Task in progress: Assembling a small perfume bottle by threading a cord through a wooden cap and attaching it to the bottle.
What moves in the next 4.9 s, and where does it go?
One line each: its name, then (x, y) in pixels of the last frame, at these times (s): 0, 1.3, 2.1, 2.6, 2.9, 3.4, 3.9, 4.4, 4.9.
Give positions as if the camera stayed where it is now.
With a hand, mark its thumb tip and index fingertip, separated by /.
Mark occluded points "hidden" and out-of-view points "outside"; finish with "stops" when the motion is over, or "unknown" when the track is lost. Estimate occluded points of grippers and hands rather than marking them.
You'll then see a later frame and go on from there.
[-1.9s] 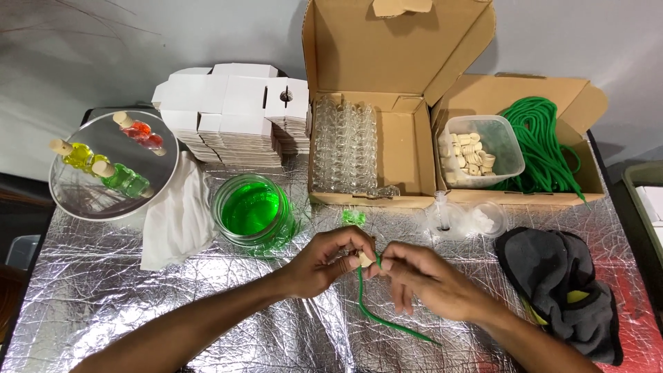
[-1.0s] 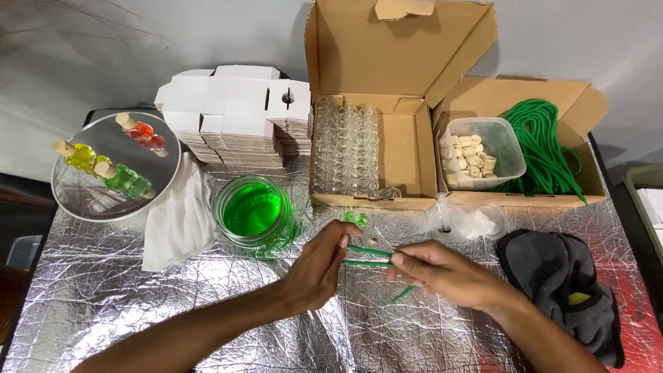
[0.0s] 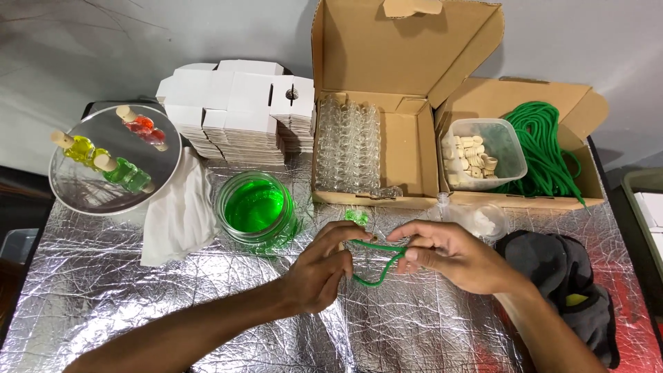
green cord: (383, 259) (365, 263) (363, 247) (363, 244) (365, 247) (369, 248) (368, 259) (429, 237) (386, 284)
wooden bottle cap: hidden hidden hidden hidden hidden hidden (341, 233) (350, 256) (356, 260)
left hand: (344, 256)/(348, 277) (345, 277)/(355, 270) (354, 253)/(352, 264) (353, 248)/(355, 256) (358, 251)/(354, 259) (361, 253)/(357, 260) (368, 266)/(367, 268) (364, 259)/(367, 260) (361, 254)/(383, 220)
right hand: (406, 255)/(386, 244) (383, 267)/(376, 251) (379, 263)/(375, 252) (395, 250)/(382, 242) (401, 257)/(389, 240) (401, 259)/(392, 233) (388, 268)/(379, 251) (514, 213)/(511, 212) (421, 285)/(413, 267)

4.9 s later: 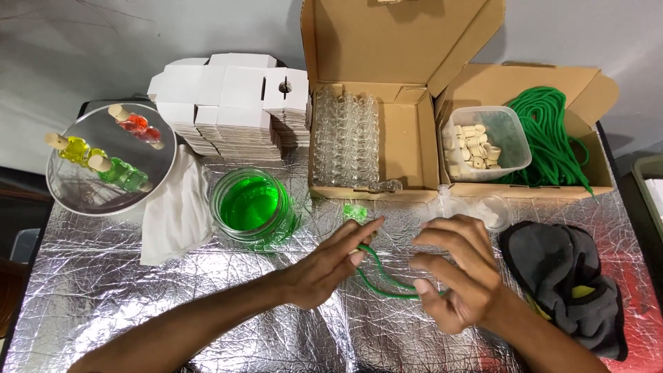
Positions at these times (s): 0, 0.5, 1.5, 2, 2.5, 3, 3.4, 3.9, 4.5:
green cord: (385, 282) (381, 297) (365, 261) (382, 245) (376, 252) (371, 238) (366, 247) (370, 249) (372, 250)
wooden bottle cap: (354, 258) (360, 263) hidden hidden (324, 225) (306, 221) stops
left hand: (359, 252)/(381, 216) (368, 272)/(383, 218) (347, 247)/(361, 254) (332, 245)/(358, 233) (355, 255)/(373, 243) (351, 242)/(355, 243) (357, 251)/(368, 244) (359, 253)/(369, 247) (367, 258)/(371, 249)
right hand: (420, 283)/(413, 264) (376, 260)/(374, 252) (369, 282)/(360, 275) (396, 256)/(384, 240) (384, 263)/(374, 245) (398, 246)/(393, 232) (384, 255)/(376, 241) (397, 265)/(379, 229) (388, 254)/(379, 244)

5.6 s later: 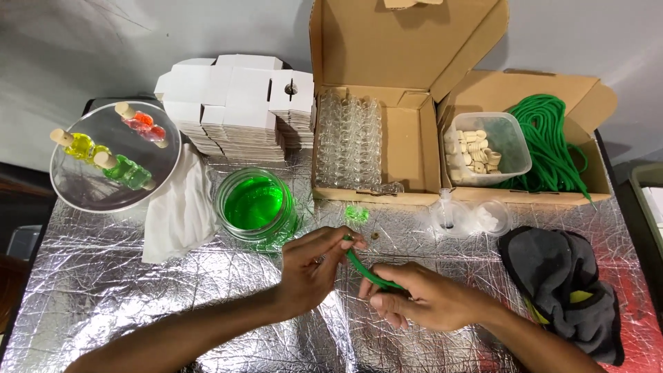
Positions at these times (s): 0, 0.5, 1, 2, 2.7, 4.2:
green cord: (365, 273) (354, 263) (348, 262) (361, 271) (371, 282) (357, 239)
wooden bottle cap: hidden (386, 303) (375, 279) (400, 289) (401, 308) hidden
left hand: (349, 245)/(359, 236) (332, 230)/(347, 223) (328, 230)/(344, 233) (340, 233)/(352, 237) (327, 232)/(339, 245) (350, 244)/(343, 261)
right hand: (372, 303)/(367, 305) (374, 322)/(368, 310) (367, 298)/(355, 277) (386, 309)/(381, 298) (396, 328)/(409, 329) (401, 264)/(372, 238)

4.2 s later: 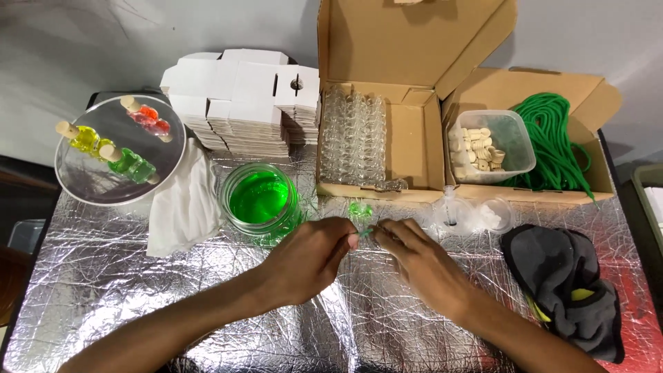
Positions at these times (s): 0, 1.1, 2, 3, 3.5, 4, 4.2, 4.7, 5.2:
green cord: (363, 233) (312, 229) (312, 230) (314, 228) (310, 226) (310, 223) stops
small wooden bead: (374, 230) (372, 248) hidden (378, 248) hidden hidden hidden hidden hidden
left hand: (355, 238)/(348, 254) (365, 250)/(359, 261) (363, 259)/(365, 266) (370, 252)/(370, 262) (368, 253)/(375, 238) stops
right hand: (405, 260)/(376, 233) (377, 259)/(371, 244) (376, 263)/(373, 242) (382, 253)/(375, 256) (394, 249)/(383, 246) (386, 245)/(376, 240) (388, 244)/(379, 239) (385, 250)/(376, 242) (389, 240)/(379, 240)

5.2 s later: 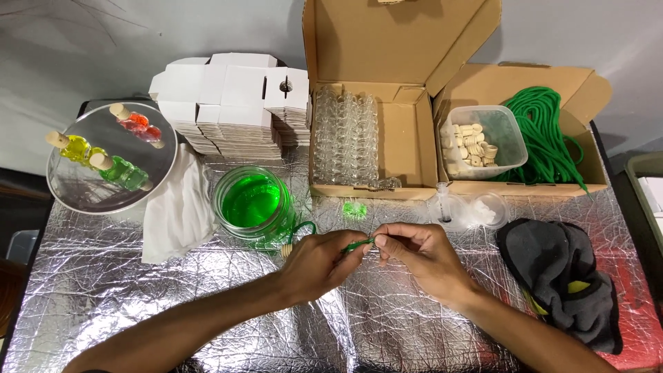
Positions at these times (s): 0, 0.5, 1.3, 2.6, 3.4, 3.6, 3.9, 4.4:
left hand: (360, 250)/(371, 239) (353, 258)/(370, 247) (361, 257)/(359, 265) (357, 245)/(364, 252) (356, 250)/(366, 253) (357, 248)/(367, 252) (357, 248)/(364, 253) (347, 254)/(358, 253)
right hand: (381, 240)/(371, 240) (380, 252)/(369, 253) (376, 255)/(377, 262) (399, 254)/(379, 242) (382, 255)/(372, 246) stops

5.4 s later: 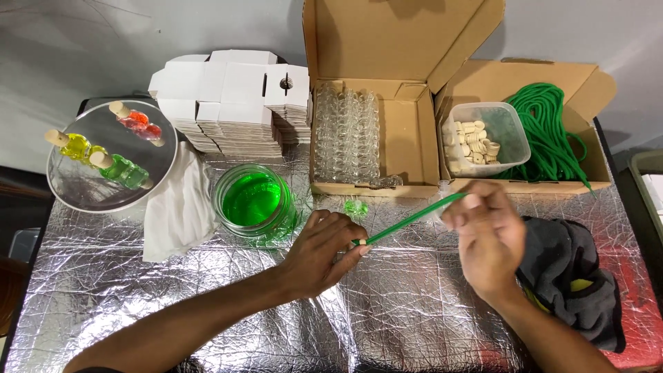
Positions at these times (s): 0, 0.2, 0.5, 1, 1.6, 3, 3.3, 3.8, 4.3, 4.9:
green cord: (412, 218) (435, 216) (408, 235) (385, 252) (400, 260) (394, 240) (392, 242) (395, 246) (400, 242) (400, 234)
small wooden bead: (363, 242) (364, 243) (365, 245) (373, 253) (369, 259) (376, 243) (373, 245) (372, 245) (372, 242) (375, 236)
left hand: (362, 249)/(369, 241) (364, 253)/(364, 244) (363, 258)/(366, 239) (364, 271)/(353, 243) (350, 248)/(352, 246) (360, 249)/(344, 251) (361, 255)/(344, 253) (361, 254)/(351, 250) (357, 247)/(343, 250) (362, 244)/(343, 247)
right hand: (474, 204)/(462, 197) (519, 196)/(513, 199) (464, 230)/(460, 227) (375, 270)/(371, 245) (372, 268)/(374, 256) (388, 251)/(382, 242) (381, 253)/(376, 244) (386, 258)/(376, 239) (386, 247)/(379, 240) (386, 240)/(382, 243)

